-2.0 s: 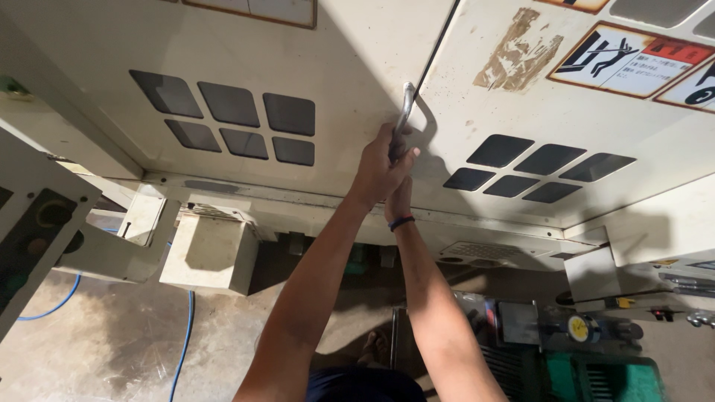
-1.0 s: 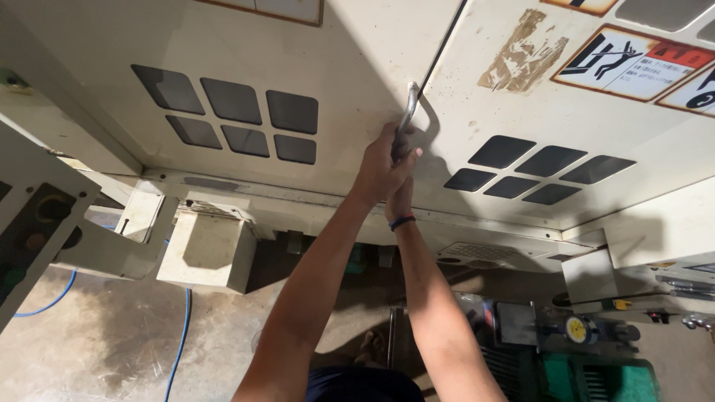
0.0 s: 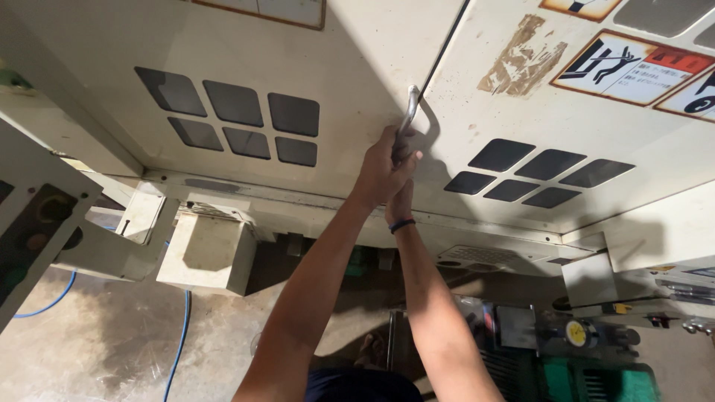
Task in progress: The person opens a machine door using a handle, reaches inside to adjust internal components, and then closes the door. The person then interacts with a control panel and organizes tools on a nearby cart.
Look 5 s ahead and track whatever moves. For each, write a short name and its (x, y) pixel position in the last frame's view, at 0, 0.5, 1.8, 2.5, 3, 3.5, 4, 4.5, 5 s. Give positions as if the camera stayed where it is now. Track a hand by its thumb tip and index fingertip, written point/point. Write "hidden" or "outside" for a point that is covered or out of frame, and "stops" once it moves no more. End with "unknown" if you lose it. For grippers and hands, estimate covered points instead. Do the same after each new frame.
left hand: (419, 154)/(411, 134) (418, 155)/(410, 134) (417, 163)/(399, 124) (411, 160)/(401, 133) (403, 161)/(403, 147) (412, 159)/(406, 143) stops
right hand: (398, 164)/(388, 156) (396, 164)/(383, 161) (401, 165)/(391, 155) (400, 170)/(391, 161) (387, 180)/(382, 183) (380, 185)/(380, 180) (380, 183)/(377, 177) (379, 187)/(379, 174) (381, 188)/(384, 171)

